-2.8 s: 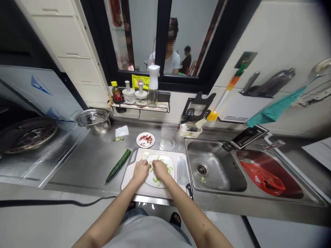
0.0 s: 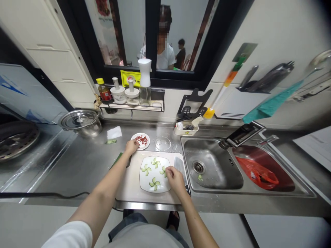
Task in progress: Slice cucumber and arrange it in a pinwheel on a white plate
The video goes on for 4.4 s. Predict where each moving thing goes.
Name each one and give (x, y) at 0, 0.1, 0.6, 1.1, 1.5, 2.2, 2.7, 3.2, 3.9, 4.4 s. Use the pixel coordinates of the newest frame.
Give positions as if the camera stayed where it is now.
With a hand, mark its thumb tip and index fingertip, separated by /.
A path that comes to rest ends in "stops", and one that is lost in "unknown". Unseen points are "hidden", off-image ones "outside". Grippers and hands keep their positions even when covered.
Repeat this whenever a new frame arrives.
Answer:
small red chili piece: hidden hidden (139, 142) (151, 150) (153, 153) (149, 157) (144, 158) (151, 158) (154, 159) (155, 163)
left hand: (138, 144)/(139, 142) (138, 145)/(139, 143) (140, 143)/(141, 142) (150, 149)/(149, 146) (152, 154)/(152, 151) (150, 157)/(148, 154) (145, 158)/(143, 155) (151, 158)/(149, 155) (151, 159)/(151, 155) (152, 161)/(153, 159)
right hand: (167, 170)/(165, 171) (166, 169)/(164, 171) (163, 165)/(161, 166) (156, 153)/(154, 153) (156, 155)/(155, 157) (157, 158)/(155, 159) (150, 140)/(146, 139) (152, 158)/(151, 159) (156, 159)/(155, 160) (157, 162)/(157, 163)

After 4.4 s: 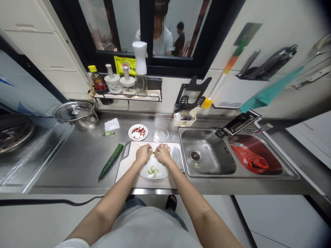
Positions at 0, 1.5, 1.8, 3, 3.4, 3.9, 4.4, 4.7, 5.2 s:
small red chili piece: hidden hidden hidden hidden hidden hidden (144, 133) (151, 136) (155, 141)
left hand: (150, 151)/(151, 149) (152, 151)/(152, 150) (152, 151)/(152, 150) (137, 136)/(138, 136) (141, 134)/(142, 132) (144, 134)/(145, 131) (145, 133)/(146, 132) (152, 136)/(151, 137) (155, 141)/(153, 142)
right hand: (156, 151)/(156, 152) (156, 151)/(156, 151) (156, 151)/(156, 151) (168, 157)/(166, 158) (169, 158)/(167, 160) (169, 157)/(167, 159) (169, 159)/(167, 160) (165, 152)/(163, 153) (156, 142)/(155, 144)

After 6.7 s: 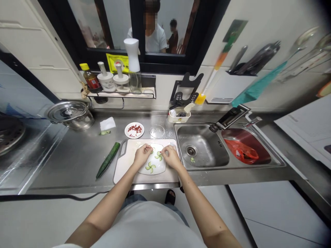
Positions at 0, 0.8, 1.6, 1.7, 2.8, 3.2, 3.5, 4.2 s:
left hand: (152, 149)/(151, 150) (156, 154)/(157, 154) (158, 153)/(157, 154) (158, 153)/(157, 155) (157, 153)/(157, 154) (156, 152)/(157, 154) (151, 149)/(152, 148) (133, 131)/(133, 130)

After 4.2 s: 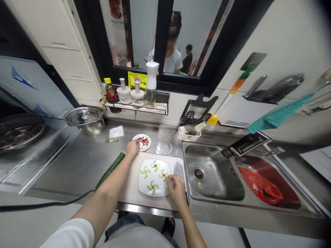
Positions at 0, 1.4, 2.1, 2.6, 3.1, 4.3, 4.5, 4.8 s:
small red chili piece: hidden (143, 145) (152, 160) (154, 169) (154, 172) (153, 187) stops
left hand: (139, 143)/(139, 142) (144, 146)/(145, 146) (152, 161)/(151, 161) (152, 170)/(153, 168) (152, 174)/(154, 170) (148, 184)/(150, 181) (149, 184)/(151, 183) (150, 185)/(152, 184)
right hand: (169, 178)/(167, 181) (167, 177)/(165, 178) (161, 165)/(159, 166) (156, 169)/(155, 169) (156, 173)/(155, 173) (156, 185)/(156, 187) stops

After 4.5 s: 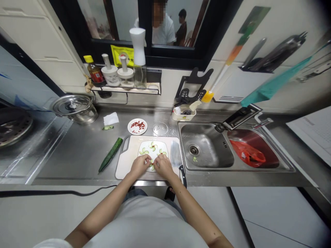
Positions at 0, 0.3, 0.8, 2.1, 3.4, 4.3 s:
left hand: (149, 162)/(151, 160) (150, 162)/(151, 161) (151, 162)/(152, 163) (150, 157)/(151, 156) (132, 127)/(132, 125) unknown
right hand: (155, 162)/(155, 164) (154, 162)/(155, 164) (154, 162)/(154, 163) (155, 160)/(155, 162) (159, 157)/(158, 159) (160, 157)/(158, 159)

